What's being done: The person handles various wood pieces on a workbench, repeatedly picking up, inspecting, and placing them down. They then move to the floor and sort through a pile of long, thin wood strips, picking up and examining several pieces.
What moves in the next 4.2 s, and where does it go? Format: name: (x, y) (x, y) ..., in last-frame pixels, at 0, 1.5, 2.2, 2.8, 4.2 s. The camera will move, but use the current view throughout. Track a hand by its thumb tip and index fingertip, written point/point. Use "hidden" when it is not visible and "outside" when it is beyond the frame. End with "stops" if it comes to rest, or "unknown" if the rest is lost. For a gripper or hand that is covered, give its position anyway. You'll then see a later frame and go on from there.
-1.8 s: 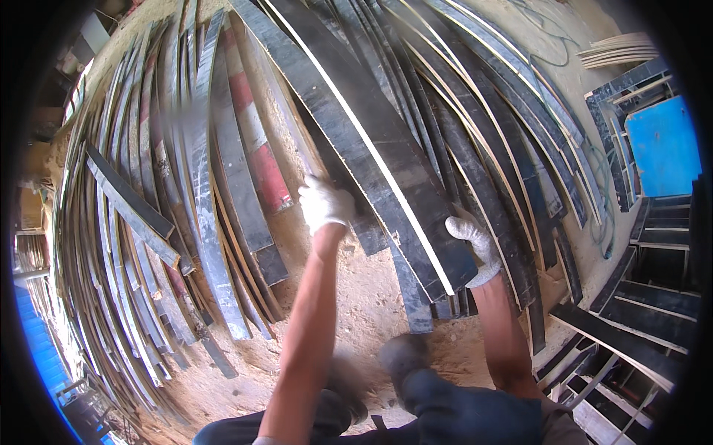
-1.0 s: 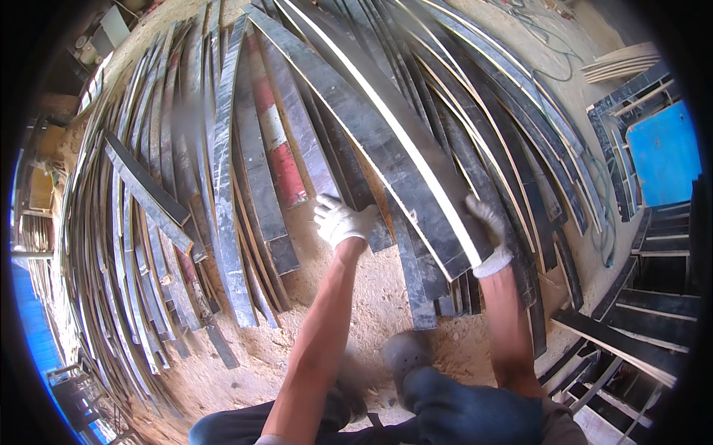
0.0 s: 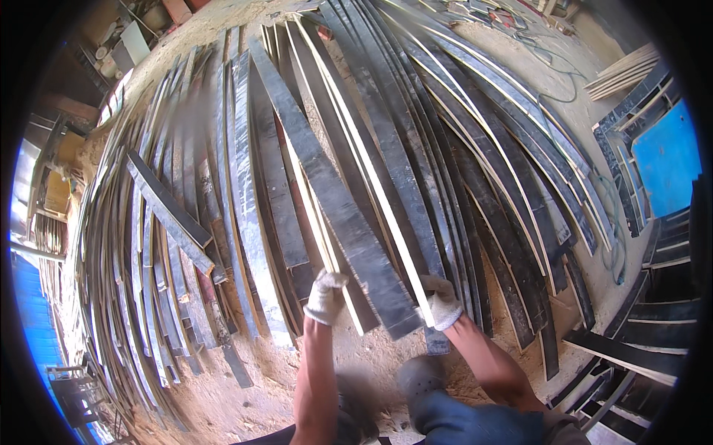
bundle of long black-faced plywood strips: (362, 172) (328, 198) (334, 206) (341, 210) (338, 221)
left hand: (339, 279)/(336, 275) (372, 304)/(357, 293) (383, 326)/(369, 312) (391, 326)/(381, 313) (366, 339)/(385, 321)
right hand: (418, 280)/(402, 280) (398, 289)/(378, 301) (401, 320)/(383, 329) (423, 318)/(409, 313) (402, 335)/(406, 333)

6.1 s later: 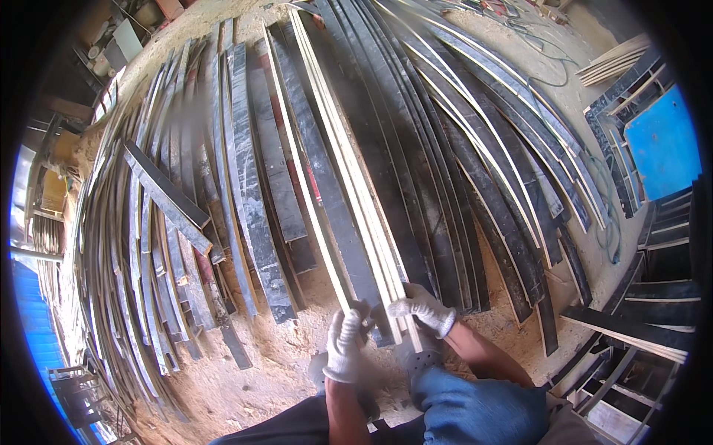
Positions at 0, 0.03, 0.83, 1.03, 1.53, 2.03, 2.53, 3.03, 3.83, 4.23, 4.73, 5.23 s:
bundle of long black-faced plywood strips: (349, 184) (347, 184) (325, 190) (338, 188) (304, 210) (296, 228) (290, 215) (291, 213) (298, 223) (295, 224) (304, 208) (313, 223)
single dark grey plywood strip: (325, 184) (325, 184) (325, 184) (325, 184) (325, 184) (329, 193) (326, 166) (319, 181) (326, 190) (317, 184) (332, 175) (348, 196)
left hand: (350, 311)/(359, 303) (354, 314)/(362, 306) (415, 379)/(375, 365) (421, 384)/(381, 370) (385, 381)/(386, 366) (341, 392)/(362, 371) (345, 389)/(367, 365) (342, 390)/(370, 367) (338, 392)/(366, 365) (343, 390)/(369, 361) (363, 384)/(386, 356) (385, 374)/(392, 354)
right hand: (390, 306)/(383, 296) (385, 308)/(378, 298) (343, 256)/(336, 264) (349, 271)/(346, 273) (335, 243)/(333, 246) (358, 300)/(376, 278) (363, 307)/(369, 295) (355, 300)/(374, 284) (362, 313)/(376, 291) (355, 309)/(366, 303) (380, 298)/(396, 273) (380, 305)/(394, 282)

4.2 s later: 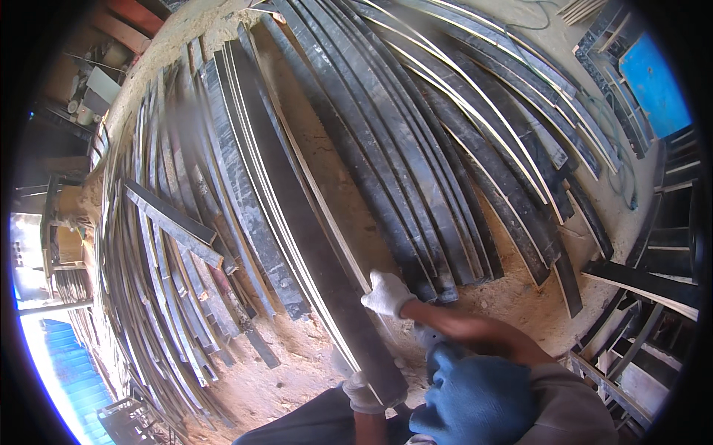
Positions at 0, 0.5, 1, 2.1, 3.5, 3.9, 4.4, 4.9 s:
bundle of long black-faced plywood strips: (290, 222) (293, 206) (306, 218) (325, 200) outside outside hidden hidden
single dark grey plywood strip: (306, 178) (313, 169) (329, 187) hidden hidden hidden hidden hidden
left hand: (357, 376)/(383, 344) (375, 369)/(397, 338) (397, 357)/(405, 335) (430, 345)/(412, 327) outside unknown
right hand: (367, 293)/(378, 285) (382, 282)/(398, 253) (380, 289)/(392, 265) (372, 304)/(382, 253) outside unknown

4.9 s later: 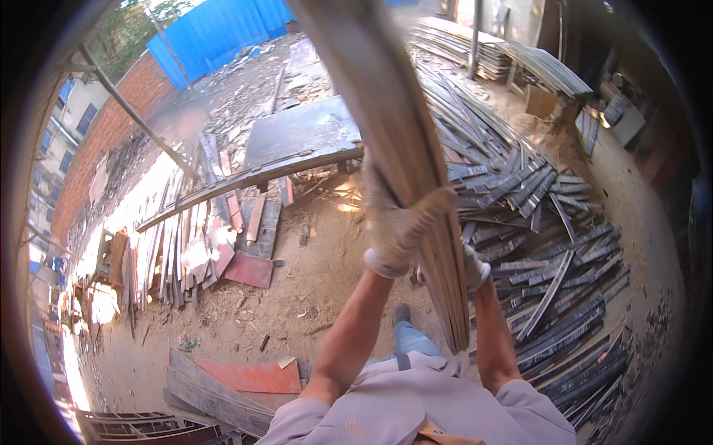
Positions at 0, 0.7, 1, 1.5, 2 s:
bundle of long black-faced plywood strips: (399, 156) (302, 164) (302, 153) (315, 139) (309, 140)
left hand: (451, 202)/(399, 147) (299, 159)/(305, 159) (281, 154)/(292, 154) (303, 149)/(290, 126) (305, 156)/(307, 136)
right hand: (459, 244)/(437, 240) (416, 220)/(422, 185) (397, 159)/(394, 141) (326, 139)/(326, 134) (390, 110)/(394, 124)

